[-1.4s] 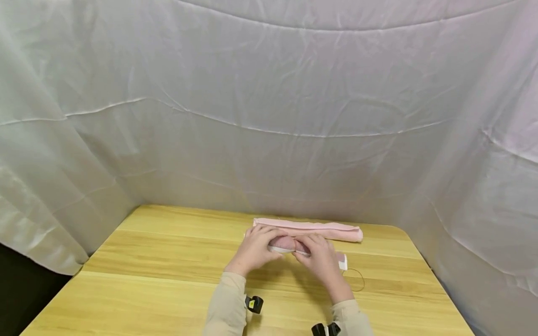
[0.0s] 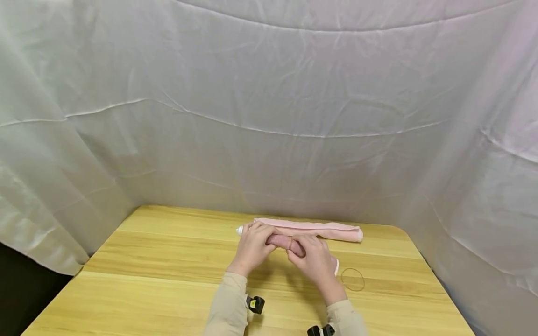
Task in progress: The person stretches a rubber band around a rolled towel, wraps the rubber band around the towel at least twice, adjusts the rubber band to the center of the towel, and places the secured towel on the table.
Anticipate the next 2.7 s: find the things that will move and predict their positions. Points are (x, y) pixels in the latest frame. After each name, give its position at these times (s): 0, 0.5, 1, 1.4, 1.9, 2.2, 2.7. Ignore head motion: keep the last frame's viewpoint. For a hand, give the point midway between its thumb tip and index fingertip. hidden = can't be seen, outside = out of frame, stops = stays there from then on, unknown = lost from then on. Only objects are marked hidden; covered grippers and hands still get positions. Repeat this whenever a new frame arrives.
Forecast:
right hand: (292, 246) (288, 244) (293, 247) (289, 244) (290, 244) (299, 243) (312, 240)

